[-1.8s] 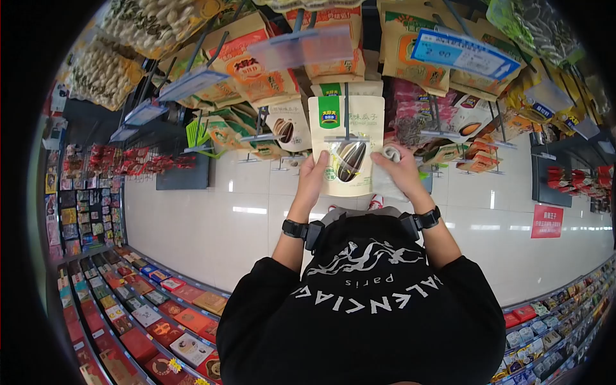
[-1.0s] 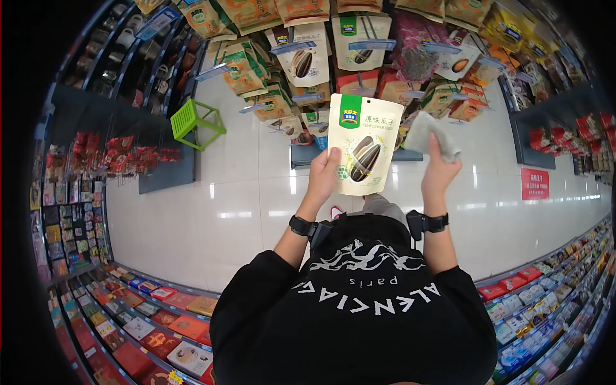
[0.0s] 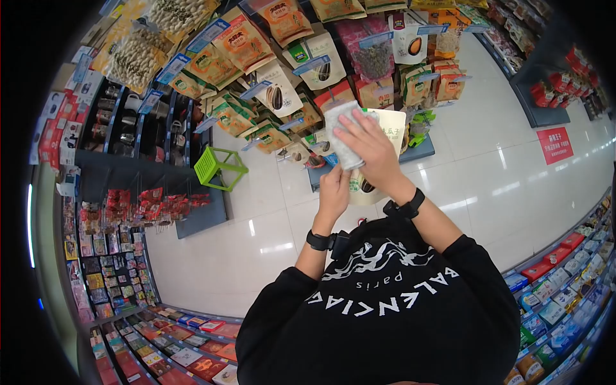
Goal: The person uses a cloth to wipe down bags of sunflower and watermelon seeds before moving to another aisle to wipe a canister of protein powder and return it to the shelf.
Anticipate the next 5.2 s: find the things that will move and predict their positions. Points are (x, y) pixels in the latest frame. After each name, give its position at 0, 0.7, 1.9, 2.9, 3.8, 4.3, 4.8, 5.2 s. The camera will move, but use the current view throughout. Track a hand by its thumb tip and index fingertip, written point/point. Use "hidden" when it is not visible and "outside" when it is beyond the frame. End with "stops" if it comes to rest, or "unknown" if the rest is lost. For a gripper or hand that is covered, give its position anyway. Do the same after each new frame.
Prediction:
cream and green sunflower seed bag: (379, 149) (319, 134) (321, 145) (337, 177) (321, 164) (318, 163) (315, 164) (342, 167)
light grey cloth: (345, 133) (347, 164) (364, 164) (335, 137) (327, 174) (336, 181) (347, 181) (360, 174)
left hand: (349, 166)/(350, 165) (304, 157)/(316, 146) (318, 156)/(296, 146) (305, 170)/(341, 152) (282, 178)/(313, 153) (276, 179)/(310, 151) (281, 178)/(308, 151) (343, 168)/(328, 151)
right hand: (349, 152)/(338, 130) (358, 178)/(343, 164) (354, 174)/(355, 153) (348, 159)/(329, 129) (350, 186)/(321, 179) (357, 191)/(329, 186) (359, 196)/(341, 181) (361, 192)/(351, 165)

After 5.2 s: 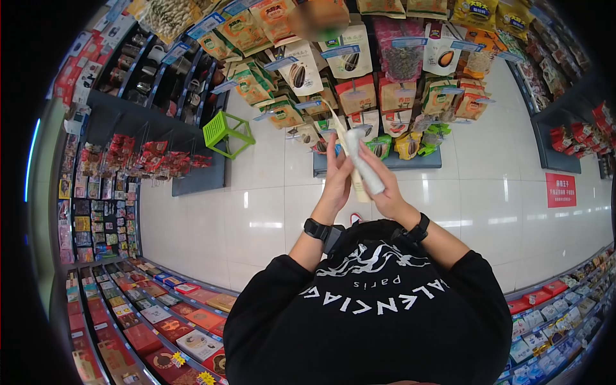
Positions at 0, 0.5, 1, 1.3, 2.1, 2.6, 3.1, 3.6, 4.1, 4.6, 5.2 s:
cream and green sunflower seed bag: (348, 154) (380, 158) (371, 140) (361, 115) (354, 84) (346, 80) (350, 77) (351, 63) (351, 51) stops
light grey cloth: (364, 164) (420, 159) (425, 142) (412, 131) (382, 92) (376, 86) (377, 85) (376, 80) (385, 71) (398, 73) (413, 75)
left hand: (349, 156)/(338, 136) (375, 160)/(339, 135) (366, 145)/(361, 137) (354, 122)/(351, 115) (326, 57)/(315, 45) (330, 58)/(326, 48) (331, 58)/(328, 49) (334, 59)/(331, 50) (372, 77)/(368, 70) (388, 67)/(383, 63) (403, 74)/(407, 59)
right hand: (361, 182)/(358, 153) (396, 160)/(398, 144) (424, 141)/(423, 136) (399, 123)/(403, 111) (368, 85)/(370, 87) (363, 78)/(363, 80) (366, 75)/(366, 76) (365, 66)/(366, 69) (383, 52)/(382, 54) (410, 66)/(405, 64) (424, 69)/(419, 68)

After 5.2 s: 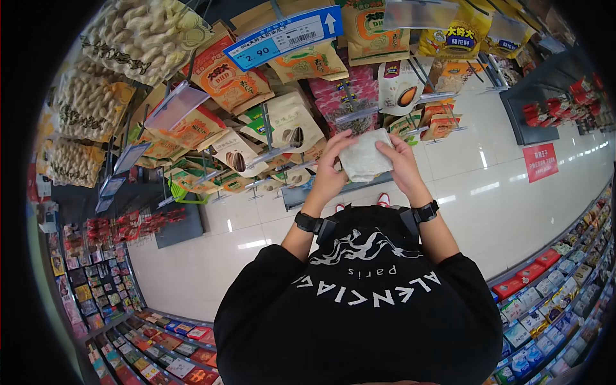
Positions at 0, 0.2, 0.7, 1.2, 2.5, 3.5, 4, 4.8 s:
light grey cloth: (366, 156) (361, 162) (364, 161) (367, 152) (373, 152) (373, 132) (383, 150) (364, 216)
pink clear-window seed bag: (350, 109) (350, 109) (350, 109) (350, 109) (350, 109) (348, 110) (358, 142) (368, 207)
left hand: (353, 159)/(356, 139) (350, 156)/(349, 148) (355, 152)/(344, 142) (355, 146)/(353, 137) (365, 157)/(368, 150) (342, 126)/(326, 116) (366, 160)/(361, 147) (378, 243)/(367, 223)
right hand: (379, 142)/(373, 136) (382, 140)/(374, 132) (376, 148)/(366, 149) (381, 146)/(370, 147) (383, 146)/(378, 140) (376, 124)/(374, 117) (385, 143)/(383, 136) (376, 226)/(355, 216)

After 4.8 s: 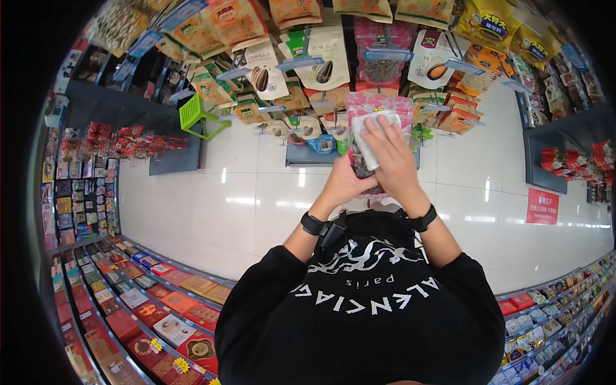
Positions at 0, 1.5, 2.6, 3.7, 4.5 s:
light grey cloth: (373, 138) (452, 202) (422, 210) (385, 239) (390, 228)
pink clear-window seed bag: (377, 140) (421, 219) (368, 181) (379, 208) (351, 205)
left hand: (379, 177)/(372, 154) (409, 243)/(404, 224) (355, 207)/(346, 184) (348, 216)/(390, 195) (315, 210)/(368, 177)
right hand: (382, 155)/(366, 132) (438, 215)/(446, 197) (416, 221)/(418, 204) (387, 249)/(383, 237) (390, 241)/(383, 227)

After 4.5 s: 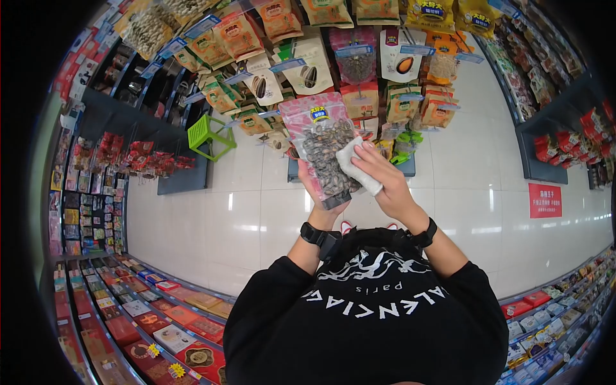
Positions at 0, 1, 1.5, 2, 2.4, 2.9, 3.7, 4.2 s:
light grey cloth: (359, 166) (349, 157) (369, 130) (373, 139) (358, 191) (429, 179) (421, 145) (396, 113)
pink clear-window seed bag: (322, 147) (350, 154) (358, 169) (352, 167) (311, 147) (388, 136) (388, 127) (371, 103)
left hand: (295, 157)/(339, 134) (323, 156)/(351, 144) (337, 174)/(372, 165) (329, 172)/(363, 158) (314, 159)/(322, 142) (402, 161)/(365, 133) (391, 148)/(387, 134) (357, 86)/(335, 74)
right hand: (362, 180)/(351, 162) (358, 170)/(344, 150) (373, 141)/(366, 117) (375, 150)/(369, 128) (365, 205)/(352, 188) (419, 176)/(420, 155) (406, 147)/(411, 133) (381, 116)/(388, 110)

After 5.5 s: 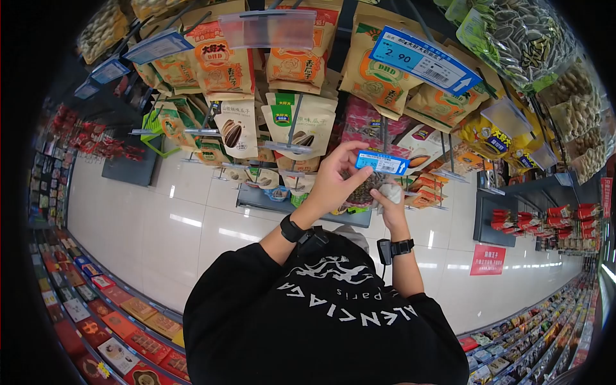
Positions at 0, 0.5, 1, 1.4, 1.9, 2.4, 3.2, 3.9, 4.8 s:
light grey cloth: (390, 193) (393, 187) (395, 184) (408, 196) (439, 227) (448, 230) (452, 239) (434, 183) (449, 226)
pink clear-window seed bag: (366, 179) (371, 167) (372, 146) (366, 141) stops
white watermelon seed bag: (420, 148) (420, 148) (420, 148) (420, 148) (420, 148) (420, 148) (420, 148) (421, 154) (428, 217)
left hand: (369, 171)/(366, 148) (368, 169)/(367, 148) (368, 171)/(365, 150) (404, 205)/(396, 181) (433, 226)/(431, 218) (445, 223)/(441, 218) (452, 236)/(447, 221) (414, 170)/(396, 149) (421, 217)/(420, 214)
right hand: (372, 191)/(380, 182) (376, 182)/(383, 173) (387, 170)/(391, 162) (414, 192)/(407, 181) (453, 222)/(450, 214) (459, 238)/(466, 215) (455, 241)/(450, 230) (443, 181)/(443, 166) (452, 220)/(451, 212)

